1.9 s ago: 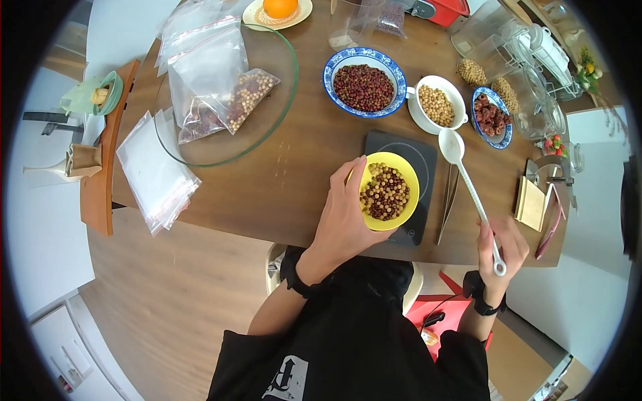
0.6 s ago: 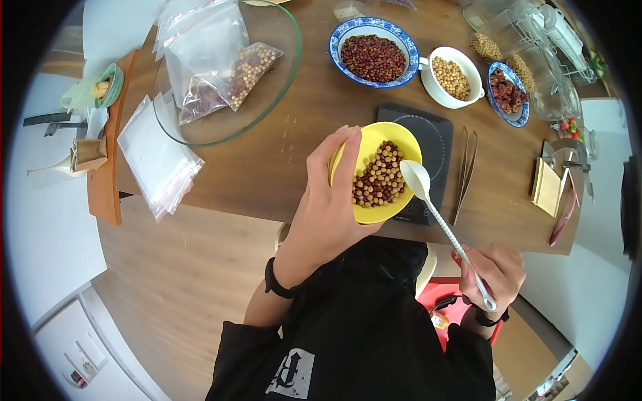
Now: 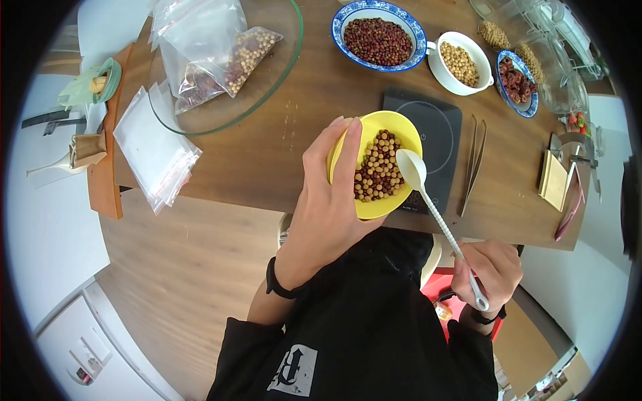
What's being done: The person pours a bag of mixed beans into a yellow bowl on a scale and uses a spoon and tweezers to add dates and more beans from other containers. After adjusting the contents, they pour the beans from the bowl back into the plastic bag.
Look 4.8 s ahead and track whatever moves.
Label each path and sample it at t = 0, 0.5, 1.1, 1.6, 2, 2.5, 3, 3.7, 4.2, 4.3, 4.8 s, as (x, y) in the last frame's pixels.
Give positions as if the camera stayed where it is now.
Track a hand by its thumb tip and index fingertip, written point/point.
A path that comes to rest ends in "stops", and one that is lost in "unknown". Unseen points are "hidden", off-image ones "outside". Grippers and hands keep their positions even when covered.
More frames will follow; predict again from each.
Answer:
yellow bowl: (378, 164) (379, 168) (383, 171) (385, 172) (385, 174) (389, 182) (391, 185) (394, 188) (389, 189) (389, 189) (390, 195)
long white plastic spoon: (438, 219) (435, 217) (436, 212) (436, 210) (440, 215) (463, 217) (472, 212) (478, 208) (466, 238) (462, 239) (461, 242)
left hand: (382, 198)/(355, 118) (386, 201)/(358, 120) (388, 206)/(367, 125) (390, 207)/(373, 126) (388, 210)/(372, 129) (383, 219)/(383, 136) unknown
right hand: (458, 253)/(461, 248) (455, 251)/(457, 245) (459, 243)/(459, 240) (459, 240)/(454, 239) (466, 244)/(462, 243) (493, 232)/(488, 240) (508, 212)/(497, 231) (515, 207)/(503, 228) (494, 255)/(494, 255) (492, 257)/(492, 255) (491, 255)/(489, 247)

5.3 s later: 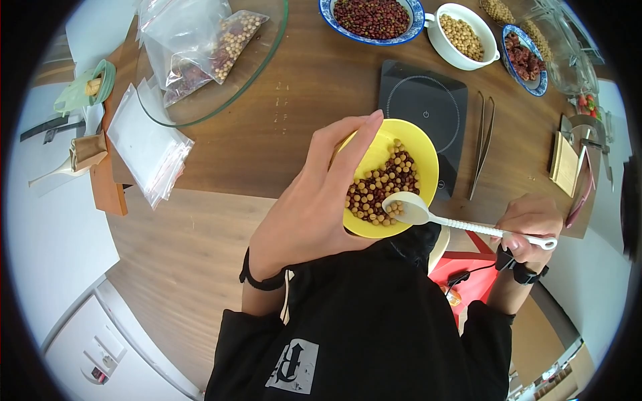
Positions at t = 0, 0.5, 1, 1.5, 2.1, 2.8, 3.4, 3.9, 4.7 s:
yellow bowl: (387, 178) (387, 180) (385, 176) (378, 168) (377, 167) (374, 165) (374, 165) (380, 160) (390, 152)
long white plastic spoon: (466, 226) (462, 227) (452, 224) (437, 221) (444, 217) (460, 207) (446, 198) (441, 196) (458, 181)
left hand: (385, 218)/(385, 114) (386, 221)/(388, 118) (381, 221)/(381, 117) (377, 215)/(377, 112) (376, 213)/(371, 112) (377, 213)/(362, 110) (378, 211)/(362, 108) (390, 199)/(365, 108) (392, 187)/(384, 112)
right hand: (502, 238)/(498, 232) (499, 236)/(494, 233) (488, 238)/(484, 235) (469, 237)/(467, 236) (479, 234)/(475, 235) (493, 232)/(488, 233) (477, 232)/(468, 234) (481, 224)/(457, 233) (499, 199)/(471, 213)

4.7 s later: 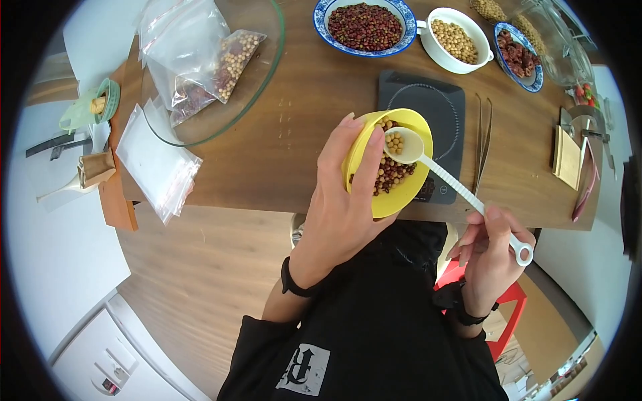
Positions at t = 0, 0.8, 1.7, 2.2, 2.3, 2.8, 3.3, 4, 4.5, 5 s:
yellow bowl: (389, 163) (390, 156) (390, 157) (388, 156) (385, 155) (383, 156) (388, 159) (379, 152) (388, 151) (382, 135)
long white plastic spoon: (456, 186) (454, 176) (452, 178) (454, 180) (456, 183) (453, 191) (449, 184) (436, 166) (445, 163) (515, 84)
left hand: (394, 196)/(379, 127) (396, 190)/(370, 119) (394, 188)/(369, 122) (395, 186)/(367, 122) (395, 186)/(363, 122) (393, 188)/(358, 123) (392, 186)/(370, 127) (387, 178)/(365, 125) (402, 190)/(335, 110) (412, 192)/(315, 96)
right hand: (496, 201)/(470, 217) (492, 192)/(465, 204) (493, 195)/(465, 207) (492, 199)/(465, 210) (492, 200)/(466, 212) (488, 208)/(466, 223) (482, 202)/(460, 213) (480, 185)/(449, 194) (493, 186)/(467, 197) (544, 112)/(528, 110)

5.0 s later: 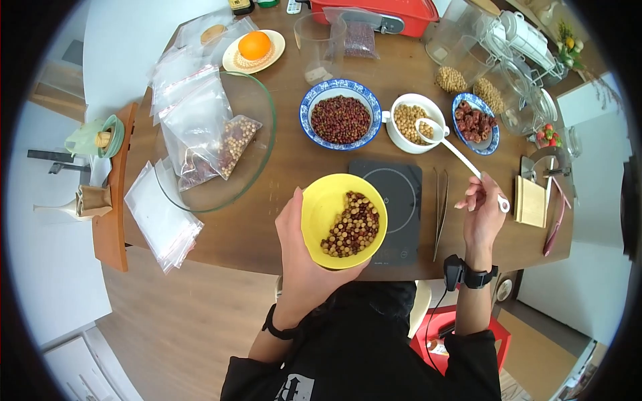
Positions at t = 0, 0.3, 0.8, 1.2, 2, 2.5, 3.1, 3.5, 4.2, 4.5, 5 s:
yellow bowl: (343, 221) (339, 218) (347, 218) (356, 226) (332, 229) (324, 238) stops
long white plastic spoon: (461, 158) (449, 154) (482, 174) (453, 242) (418, 257) (408, 272) (394, 278) (393, 282) (393, 284) (395, 281) (400, 283)
left hand: (367, 260)/(297, 194) (367, 261)/(291, 189) (371, 257)/(301, 187) (368, 254)/(306, 195) (347, 254)/(296, 201) (331, 267)/(304, 201) (323, 274)/(310, 198) (327, 272)/(308, 196) (327, 275)/(308, 194) stops
right hand: (488, 176)/(473, 178) (458, 169)/(459, 168) (495, 198)/(489, 198) (495, 282)/(481, 275) (445, 288)/(447, 283) (435, 298)/(436, 290) (422, 298)/(423, 293) (423, 303)/(423, 296) (424, 302)/(425, 296) (426, 300)/(429, 293) (428, 303)/(431, 296)

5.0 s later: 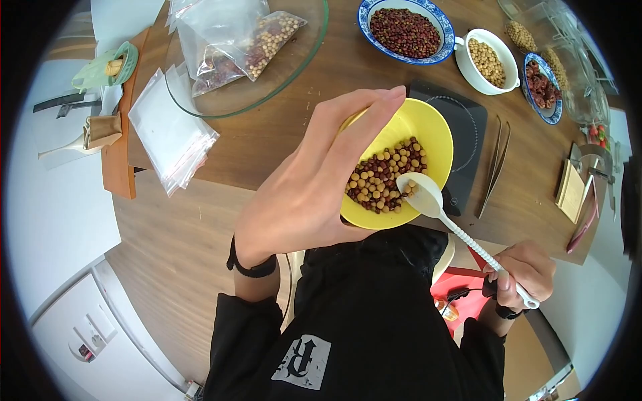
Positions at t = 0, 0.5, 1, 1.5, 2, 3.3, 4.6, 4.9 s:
long white plastic spoon: (465, 238) (462, 245) (467, 235) (455, 237) (451, 230) (444, 245) (445, 223) (440, 226)
left hand: (379, 213)/(392, 89) (380, 212)/(395, 91) (380, 214)/(394, 91) (381, 218)/(397, 97) (382, 205)/(415, 105) (384, 209)/(418, 111) (389, 218)/(407, 110) (390, 218)/(407, 110)
right hand: (493, 271)/(498, 263) (491, 274)/(493, 268) (500, 270)/(498, 261) (487, 267)/(488, 256) (489, 260)/(482, 254) (484, 274)/(478, 261) (476, 256)/(471, 254) (469, 257)/(465, 252)

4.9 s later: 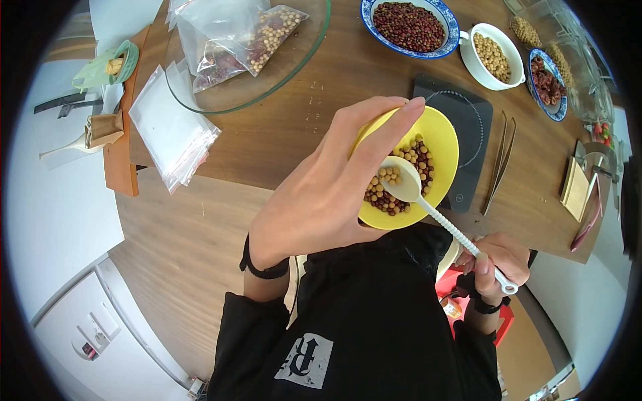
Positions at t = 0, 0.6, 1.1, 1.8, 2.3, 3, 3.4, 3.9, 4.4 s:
yellow bowl: (404, 167) (403, 167) (404, 166) (405, 163) (409, 155) (414, 156) (411, 166) stops
long white plastic spoon: (446, 224) (439, 228) (431, 229) (433, 210) (541, 131) (536, 109) (489, 225) (467, 215) (465, 212)
left hand: (396, 215)/(414, 103) (395, 217)/(414, 104) (386, 202)/(423, 103) (391, 201)/(416, 98) (394, 201)/(401, 87) (400, 201)/(408, 87) (391, 211)/(415, 102) (396, 211)/(421, 106) (392, 207)/(425, 103)
right hand: (476, 255)/(471, 250) (463, 260)/(461, 253) (457, 261)/(451, 257) (479, 234)/(451, 240) (567, 180)/(546, 171) (540, 129)/(539, 125) (524, 271)/(522, 255) (489, 252)/(494, 245) (493, 246)/(488, 243)

